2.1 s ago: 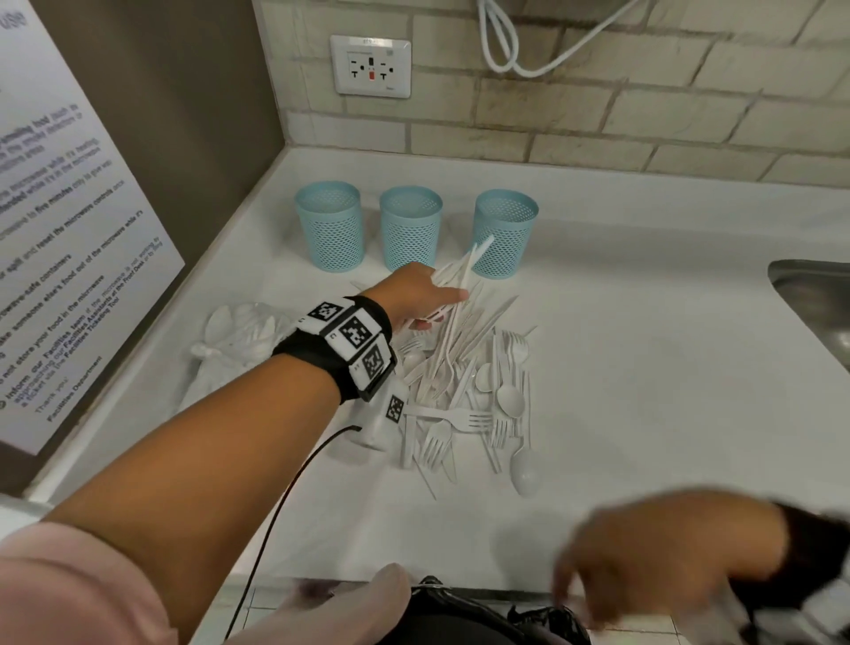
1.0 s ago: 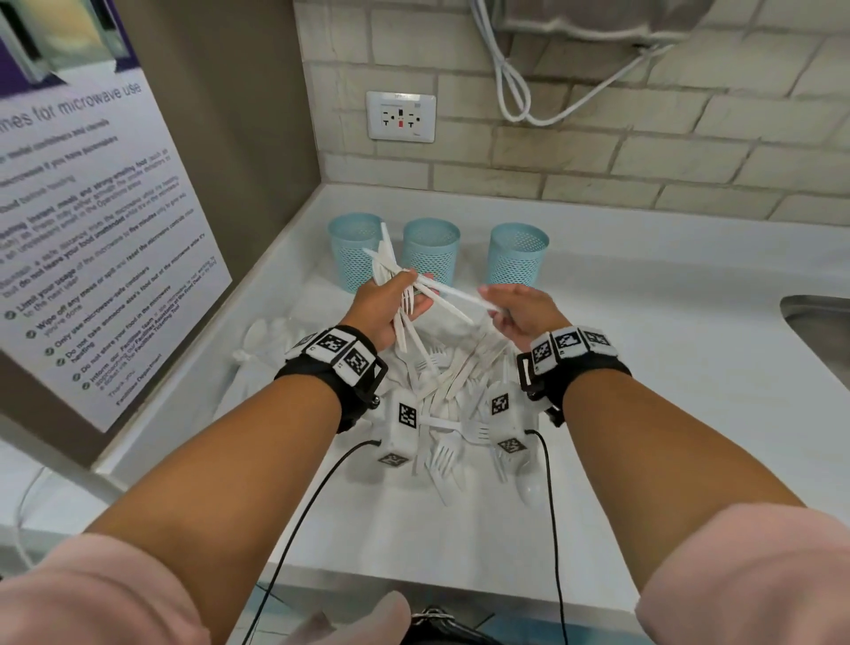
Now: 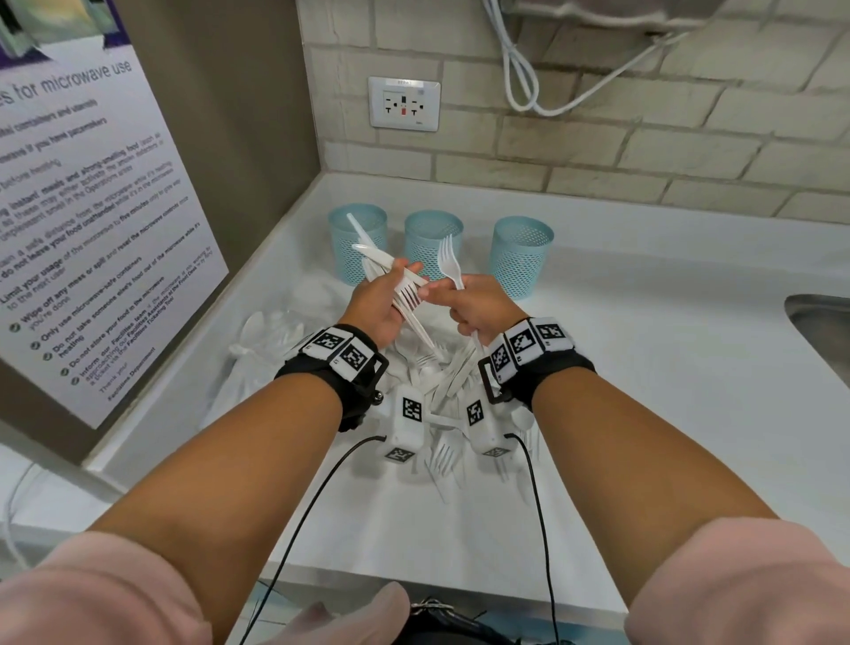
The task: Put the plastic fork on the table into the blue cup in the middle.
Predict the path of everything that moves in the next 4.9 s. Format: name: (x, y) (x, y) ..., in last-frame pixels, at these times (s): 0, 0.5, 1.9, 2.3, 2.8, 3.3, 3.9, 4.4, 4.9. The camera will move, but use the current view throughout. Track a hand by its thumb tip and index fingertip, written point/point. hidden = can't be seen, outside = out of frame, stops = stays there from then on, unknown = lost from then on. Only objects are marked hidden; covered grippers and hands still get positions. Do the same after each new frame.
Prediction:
white plastic fork: (456, 279) (495, 282) (475, 271) (497, 269) (471, 261) (470, 258) (486, 185) (460, 201) hidden
white plastic fork: (418, 319) (420, 281) (469, 257) (453, 249) (460, 252) (453, 257) (468, 191) (448, 217) hidden
white plastic knife: (393, 265) (380, 261) (414, 280) (412, 279) (415, 279) (419, 278) (399, 255) (394, 257) (403, 267)
left hand: (404, 262)/(413, 264) (384, 257)/(386, 253) (425, 283)/(427, 278) (419, 279)/(419, 273) (431, 286)/(431, 276) (421, 277)/(430, 277) (394, 246)/(403, 248) (390, 246)/(399, 249) (400, 252)/(404, 254)
right hand: (418, 290)/(424, 294) (465, 288)/(477, 290) (471, 245)/(465, 239) (510, 236)/(481, 261) (469, 241)/(467, 259) (467, 239)/(461, 245) (470, 185)/(471, 174) (444, 202)/(447, 200) (407, 199)/(408, 201)

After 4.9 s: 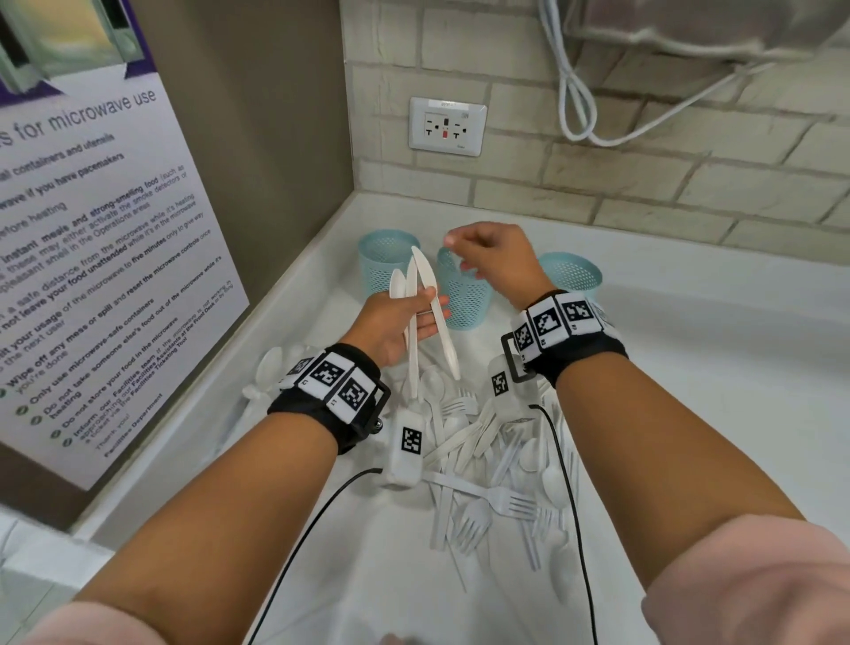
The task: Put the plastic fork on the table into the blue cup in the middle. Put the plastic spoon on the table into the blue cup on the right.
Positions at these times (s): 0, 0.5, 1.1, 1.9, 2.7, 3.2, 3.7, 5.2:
white plastic knife: (436, 309) (465, 326) (463, 320) (432, 264) hidden hidden (419, 257) (419, 257)
white plastic knife: (413, 323) (430, 329) (442, 333) (424, 277) hidden hidden hidden hidden
white plastic spoon: (402, 319) (421, 333) (426, 343) (390, 341) (359, 317) (419, 320) (528, 282) (596, 286)
left hand: (434, 291)/(437, 292) (450, 292)/(473, 306) (459, 301)/(475, 316) (395, 281)/(416, 296) (311, 241)/(357, 271) (379, 233)/(448, 272) (489, 299)/(505, 324) (414, 392)/(386, 360)
right hand: (446, 236)/(447, 237) (456, 279)/(453, 277) (473, 266)/(476, 272) (421, 266)/(421, 266) (401, 228)/(414, 217) (418, 253)/(433, 269) (518, 258)/(517, 274) (535, 442)/(587, 436)

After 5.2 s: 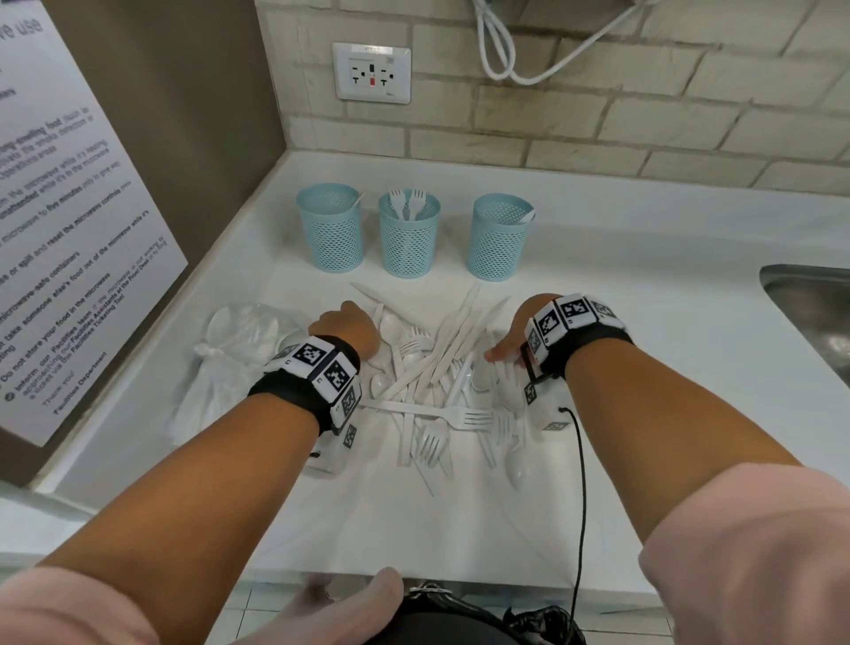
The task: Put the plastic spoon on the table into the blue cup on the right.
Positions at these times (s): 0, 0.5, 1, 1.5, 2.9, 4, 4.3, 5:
bunch of white plastic forks: (503, 406) (506, 382) (508, 320) hidden (443, 251) (441, 224) (441, 217) (446, 214)
white plastic spoon: hidden hidden hidden hidden (429, 266) (420, 256) (424, 249) (406, 233)
white plastic spoon: hidden hidden (382, 327) (375, 304) (408, 271) (408, 256) (409, 248) (391, 248)
white plastic knife: hidden hidden hidden hidden (423, 225) (428, 209) (427, 198) (401, 190)
left hand: (370, 337)/(339, 312) (390, 343)/(359, 340) (387, 344)/(371, 344) (390, 297)/(377, 307) (431, 260)/(442, 258) (428, 251)/(443, 235) (430, 241)/(445, 226) (408, 231)/(423, 219)
right hand: (484, 365)/(529, 354) (484, 345)/(505, 353) (490, 304)/(503, 320) (469, 324)/(479, 324) (419, 232)/(404, 230) (437, 184)/(414, 200) (432, 179)/(413, 191) (447, 173)/(437, 189)

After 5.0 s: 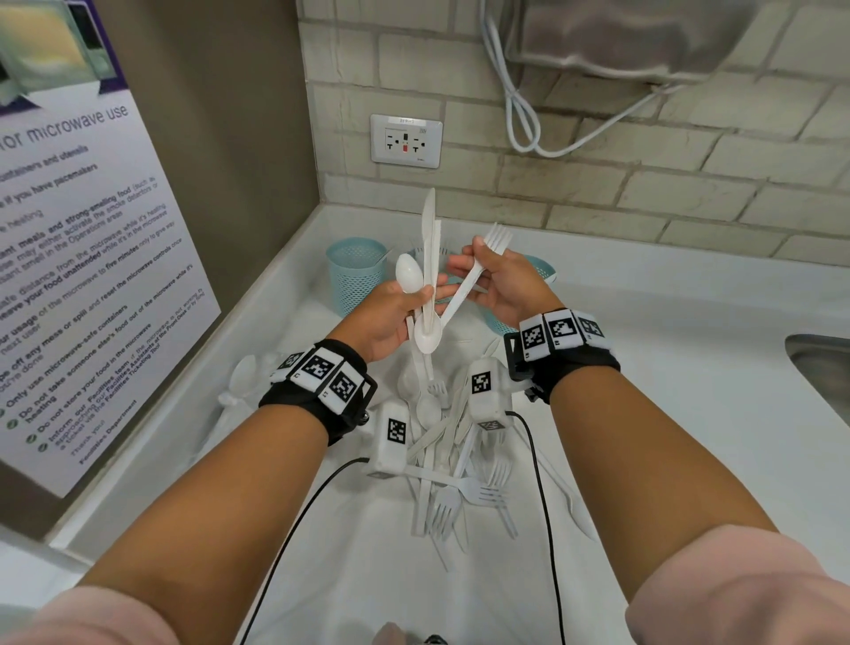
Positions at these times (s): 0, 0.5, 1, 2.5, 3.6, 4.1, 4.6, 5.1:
bunch of white plastic forks: (471, 277) (463, 303) (485, 238) hidden (442, 261) stops
white plastic spoon: (432, 293) (413, 300) (399, 299) (427, 280) (463, 264) (444, 252) (472, 251) (480, 262)
white plastic spoon: (416, 306) (400, 316) (389, 317) (406, 294) (381, 303) (404, 307) (428, 312) (448, 295)
white plastic knife: (429, 253) (407, 268) (392, 274) (422, 247) (389, 263) (422, 282) (425, 272) (425, 281)
left hand: (434, 291)/(448, 280) (417, 297)/(426, 286) (402, 298)/(412, 288) (425, 285)/(441, 275) (390, 283)/(396, 274) (430, 298)/(437, 275) (429, 298)/(438, 298) (434, 304)/(435, 300)
right hand: (474, 238)/(463, 252) (454, 280)/(442, 282) (488, 224)/(481, 214) (429, 236)/(431, 243) (454, 282)/(456, 283) (418, 272)/(428, 278) (461, 276)/(457, 282) (463, 271)/(459, 279)

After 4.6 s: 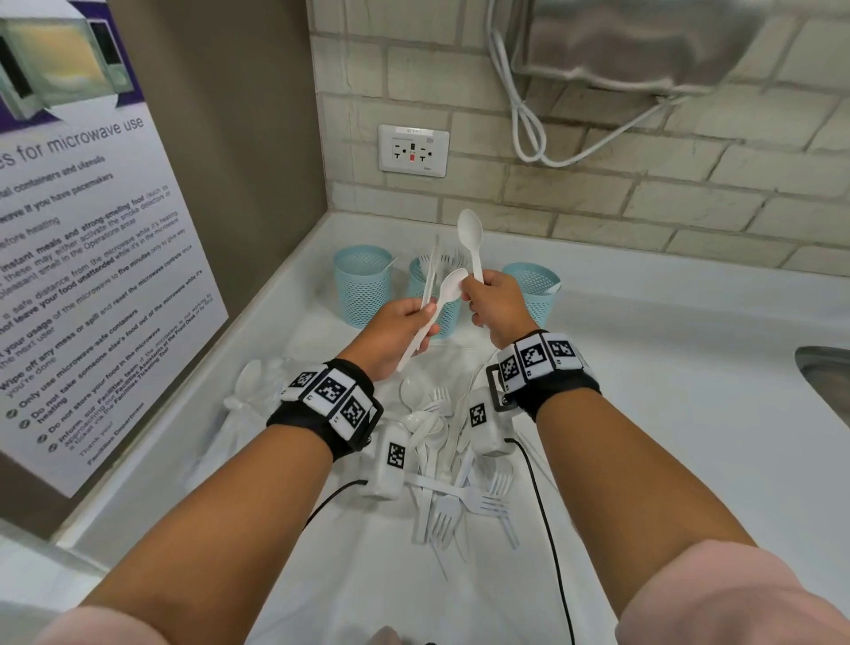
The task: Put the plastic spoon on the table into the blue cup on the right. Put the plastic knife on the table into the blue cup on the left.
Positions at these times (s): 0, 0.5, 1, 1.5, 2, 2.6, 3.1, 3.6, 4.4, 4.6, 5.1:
white plastic spoon: (475, 259) (484, 271) (479, 267) (480, 266) (580, 235) (533, 268) stops
white plastic spoon: (432, 319) (452, 303) (462, 276) (482, 275) (568, 243) (522, 267) stops
white plastic knife: (430, 279) (430, 288) (426, 294) (426, 298) (429, 281) (432, 282) (423, 277) (397, 221) (382, 263) stops
left hand: (433, 306)/(442, 305) (438, 312)/(439, 307) (439, 304)/(442, 307) (436, 306)/(445, 306) (431, 291)/(439, 289) (427, 297)/(438, 286) (416, 295)/(427, 285) (355, 325)/(359, 317) (407, 357)/(405, 343) (407, 356)/(407, 340) (420, 370)/(409, 357)
right hand: (466, 284)/(462, 290) (467, 279)/(463, 287) (458, 270)/(451, 265) (454, 283)/(452, 286) (540, 246)/(537, 255) (534, 266)/(550, 251) (422, 253)/(434, 223) (418, 203)/(423, 202) (484, 359)/(491, 352) (496, 384)/(525, 375) (479, 395)/(502, 397)

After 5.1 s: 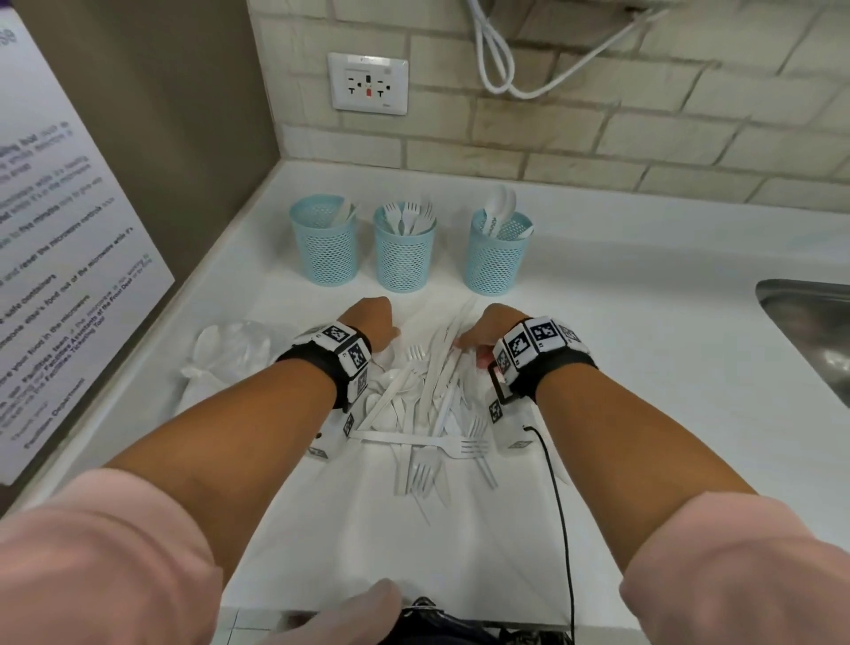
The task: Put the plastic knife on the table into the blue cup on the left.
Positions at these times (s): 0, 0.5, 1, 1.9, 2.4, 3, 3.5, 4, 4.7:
white plastic knife: hidden hidden (436, 310) (437, 237) (431, 234) (434, 233) (486, 246) (427, 273) (466, 263)
white plastic spoon: hidden hidden hidden (430, 267) (425, 256) (426, 263) (395, 245) (386, 232) (390, 243)
white plastic knife: hidden hidden hidden (411, 272) (414, 262) (409, 252) (380, 241) (368, 230) (410, 245)
bunch of white plastic knives: hidden hidden (425, 351) (393, 318) (396, 321) (389, 320) (385, 316) (394, 306) (400, 294)
left hand: (393, 325)/(381, 314) (393, 326)/(391, 315) (410, 316)/(416, 334) (417, 272)/(428, 266) (417, 252)/(431, 254) (421, 270)/(426, 263) (392, 250)/(401, 241) (381, 231)/(391, 216) (390, 237)/(392, 225)
right hand: (454, 347)/(477, 347) (451, 340)/(467, 337) (427, 321)/(435, 322) (428, 240)/(436, 242) (423, 226)/(429, 228) (435, 222)/(435, 222) (496, 213)/(488, 213) (392, 287)/(399, 289) (442, 243)/(443, 250)

